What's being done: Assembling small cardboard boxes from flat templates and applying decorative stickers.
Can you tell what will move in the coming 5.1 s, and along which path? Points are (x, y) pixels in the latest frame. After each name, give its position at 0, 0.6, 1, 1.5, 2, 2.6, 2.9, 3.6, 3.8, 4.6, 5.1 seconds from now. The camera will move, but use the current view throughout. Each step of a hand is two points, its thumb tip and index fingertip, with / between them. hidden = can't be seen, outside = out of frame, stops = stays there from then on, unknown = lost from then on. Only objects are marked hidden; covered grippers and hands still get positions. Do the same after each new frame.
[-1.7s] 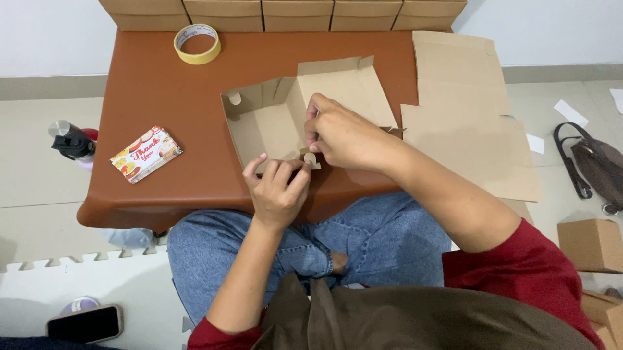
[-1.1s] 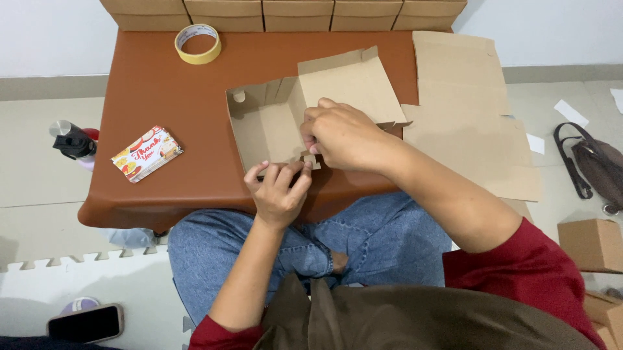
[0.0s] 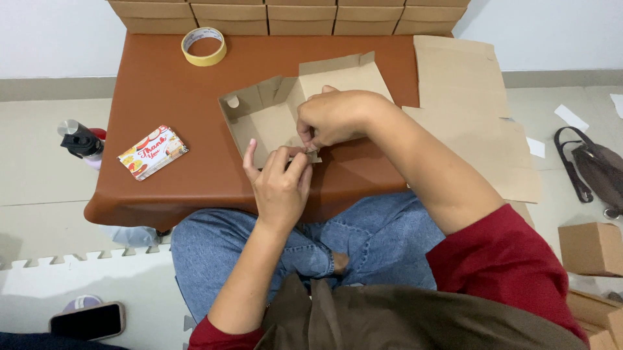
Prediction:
brown cardboard box with hinged lid: (302, 107) (307, 104) (304, 104) (330, 105) (320, 118) (316, 124) (318, 126) (318, 127) (318, 127) (311, 124) (314, 124)
left hand: (304, 159)/(304, 167) (305, 153)/(303, 144) (311, 150)/(304, 144) (317, 190)/(323, 170) (310, 151)/(307, 151) (334, 159)/(329, 164) (331, 161)/(327, 164) (332, 164)/(329, 162) (331, 164)/(329, 163) (258, 171)/(256, 165) (253, 173)/(242, 157)
right hand: (316, 148)/(319, 150) (320, 136)/(308, 140) (328, 137)/(323, 136) (349, 153)/(341, 130) (358, 177)/(350, 173) (339, 179)/(341, 184) (339, 178)/(341, 186) (341, 175)/(342, 183) (343, 169)/(342, 177) (339, 171)/(347, 169) (343, 169)/(342, 158)

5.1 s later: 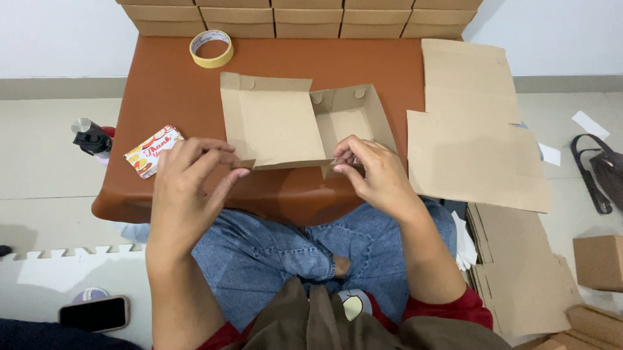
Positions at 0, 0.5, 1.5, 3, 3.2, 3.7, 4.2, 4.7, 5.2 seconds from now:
brown cardboard box with hinged lid: (310, 124) (306, 125) (310, 128) (323, 128) (342, 136) (352, 136) (350, 129) (347, 126) (345, 127)
left hand: (246, 175)/(235, 158) (255, 178)/(256, 177) (279, 169)/(269, 170) (230, 188)/(260, 153) (305, 186)/(316, 166) (377, 194)/(374, 193) (373, 183)/(372, 188) (371, 182)/(368, 192) (372, 184)/(368, 194)
right hand: (340, 170)/(339, 159) (286, 176)/(280, 170) (286, 178)/(285, 185) (382, 175)/(375, 185) (418, 153)/(411, 163) (390, 210)/(396, 200) (394, 180)/(399, 181) (383, 181)/(381, 174) (383, 184)/(380, 179)

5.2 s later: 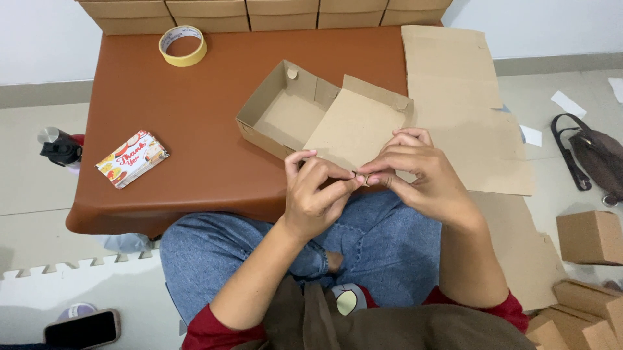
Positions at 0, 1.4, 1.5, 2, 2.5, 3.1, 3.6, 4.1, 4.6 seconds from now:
brown cardboard box with hinged lid: (327, 121) (314, 112) (315, 106) (290, 99) (299, 88) stops
single Thank You sticker card: (131, 158) (131, 158) (131, 158) (131, 158) (131, 158) (131, 158) (123, 153) (131, 147) (126, 146)
left hand: (358, 177)/(354, 188) (359, 152)/(358, 143) (341, 154)/(331, 133) (298, 172)/(301, 165) (256, 156)/(251, 131) (122, 135)/(124, 149) (114, 133)/(125, 149) (115, 141)/(127, 139) (129, 157)/(124, 143)
right hand: (369, 177)/(365, 172) (380, 139)/(375, 138) (388, 124)/(381, 129) (328, 154)/(328, 126) (314, 165)/(316, 134) (162, 149)/(150, 145) (164, 140)/(151, 145) (160, 147)/(157, 147) (161, 153)/(152, 150)

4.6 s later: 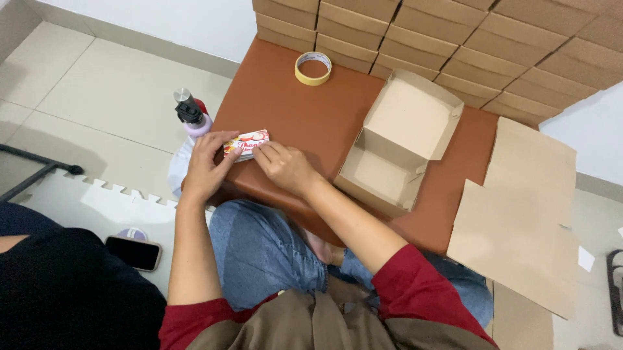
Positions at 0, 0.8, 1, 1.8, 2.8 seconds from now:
brown cardboard box with hinged lid: (399, 143) (399, 143) (399, 143) (399, 143) (406, 155)
single Thank You sticker card: (247, 145) (245, 145) (244, 143) (394, 164) (384, 187)
left hand: (239, 150)/(239, 137) (241, 153)/(239, 139) (241, 152)/(236, 133) (366, 181)/(378, 166) (379, 135)/(363, 120)
right hand: (261, 154)/(255, 149) (258, 158)/(258, 153) (261, 155)/(258, 151) (411, 181)/(405, 178) (450, 161)/(442, 162)

